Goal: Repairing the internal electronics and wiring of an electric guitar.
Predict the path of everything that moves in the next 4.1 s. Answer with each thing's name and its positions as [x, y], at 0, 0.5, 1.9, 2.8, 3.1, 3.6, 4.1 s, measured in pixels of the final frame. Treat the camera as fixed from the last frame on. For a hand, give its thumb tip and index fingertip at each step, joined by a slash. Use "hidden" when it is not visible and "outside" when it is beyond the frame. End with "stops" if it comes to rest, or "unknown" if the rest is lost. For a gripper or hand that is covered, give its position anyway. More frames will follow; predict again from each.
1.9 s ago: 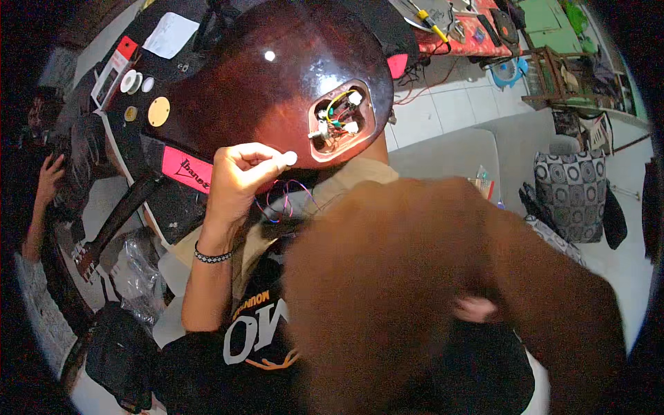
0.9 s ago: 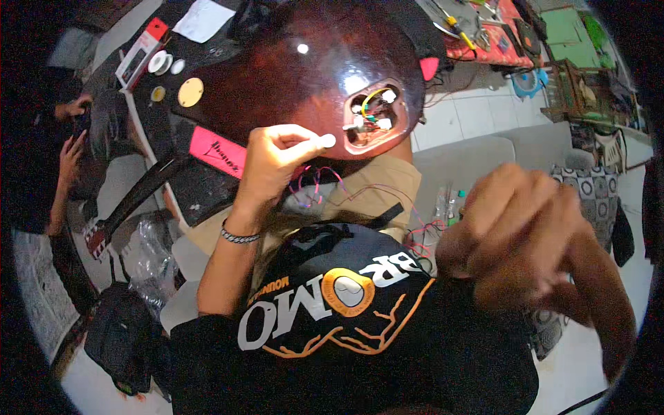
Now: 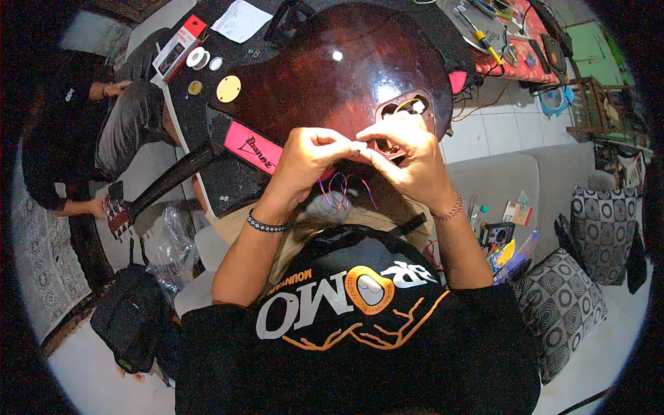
right hand: [368, 152]/[365, 137] [367, 161]/[362, 150] [379, 155]/[375, 143] [374, 160]/[378, 140] [374, 158]/[375, 139] [400, 207]/[389, 164] [395, 226]/[396, 217]

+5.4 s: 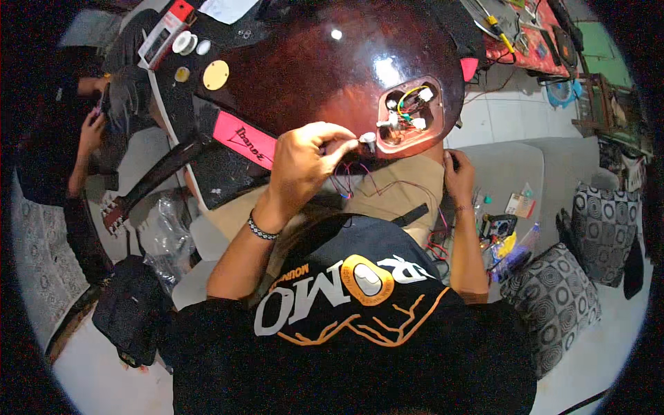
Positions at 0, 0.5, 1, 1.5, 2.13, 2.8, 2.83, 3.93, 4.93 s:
small potentiometer with pink and blue wires: [368, 139] [376, 142] [376, 140] [371, 139] [383, 137] [385, 135] [385, 136] [391, 137] [393, 129]
left hand: [352, 144]/[348, 138] [361, 148]/[356, 141] [362, 146]/[357, 140] [357, 145]/[354, 139] [370, 147]/[368, 140] [372, 143]/[370, 137] [372, 143]/[370, 138] [378, 150]/[379, 139] [383, 141]/[378, 137]
right hand: [446, 152]/[447, 151] [450, 154]/[450, 154] [461, 151]/[468, 149] [375, 148]/[384, 142] [388, 146]/[395, 141] [389, 145]/[396, 139] [389, 145]/[397, 139] [397, 142]/[403, 139] [397, 140]/[403, 135]

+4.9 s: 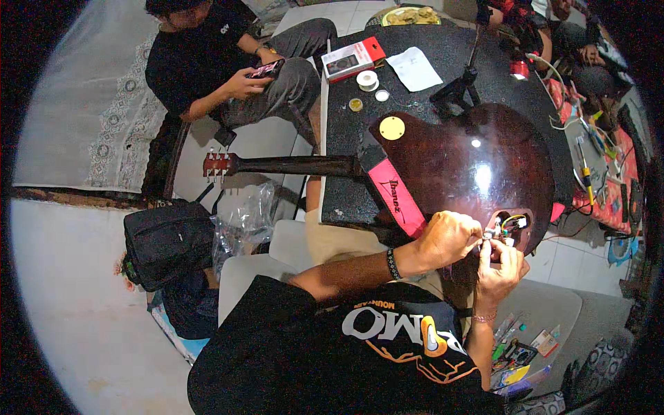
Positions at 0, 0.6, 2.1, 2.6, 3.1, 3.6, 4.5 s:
small potentiometer with pink and blue wires: [488, 236] [485, 234] [479, 235] [479, 233] [478, 224] stops
left hand: [478, 241]/[475, 237] [477, 241]/[474, 235] [465, 236]/[469, 230] [466, 233]/[467, 227] [465, 228]/[466, 223] stops
right hand: [486, 245]/[492, 243] [484, 244]/[490, 239] [478, 246]/[486, 240] [478, 245]/[485, 237] [479, 238]/[484, 225] [478, 236]/[488, 226] [475, 247]/[485, 240]

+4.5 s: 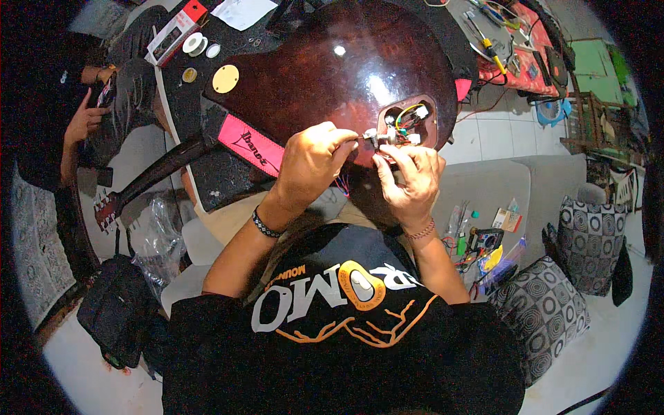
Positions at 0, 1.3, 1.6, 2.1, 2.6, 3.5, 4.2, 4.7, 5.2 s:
small potentiometer with pink and blue wires: [370, 135] [362, 124] [363, 124] [362, 122] [361, 123] [361, 124] [362, 120] [359, 118] [355, 115]
left hand: [352, 144]/[351, 136] [346, 136]/[345, 127] [347, 135]/[345, 126] [345, 135]/[344, 126] [347, 135]/[345, 126] [334, 124]/[332, 115] [343, 117]/[340, 110] [339, 120]/[338, 114] [334, 115]/[337, 104]
right hand: [378, 160]/[385, 148] [371, 139]/[374, 129] [373, 137]/[379, 122] [368, 130]/[373, 119] [372, 129]/[367, 113] unknown

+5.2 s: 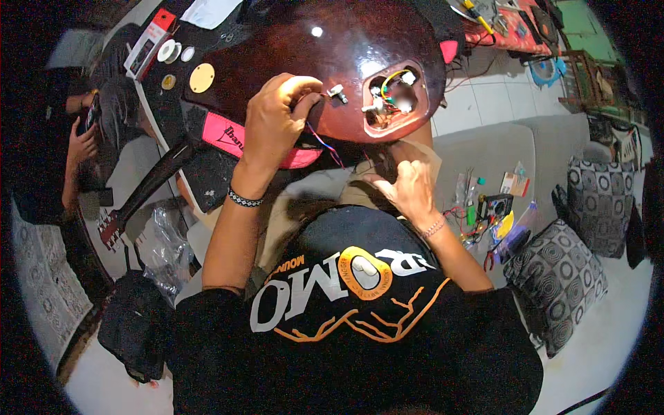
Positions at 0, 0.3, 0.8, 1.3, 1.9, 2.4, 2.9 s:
small potentiometer with pink and blue wires: [336, 92] [334, 92] [313, 142] [382, 170] [385, 175] [371, 214] [381, 216]
left hand: [315, 96]/[316, 84] [318, 97]/[318, 77] [318, 162]/[312, 162] [298, 156]/[302, 147] [244, 177]/[243, 165] [238, 225]/[233, 221] [186, 206]/[184, 202]
right hand: [370, 175]/[399, 168] [354, 165]/[357, 163] [360, 158]/[348, 166] [393, 159]/[381, 166] [388, 169]/[376, 172] [361, 210]/[363, 206] [377, 218]/[383, 216]

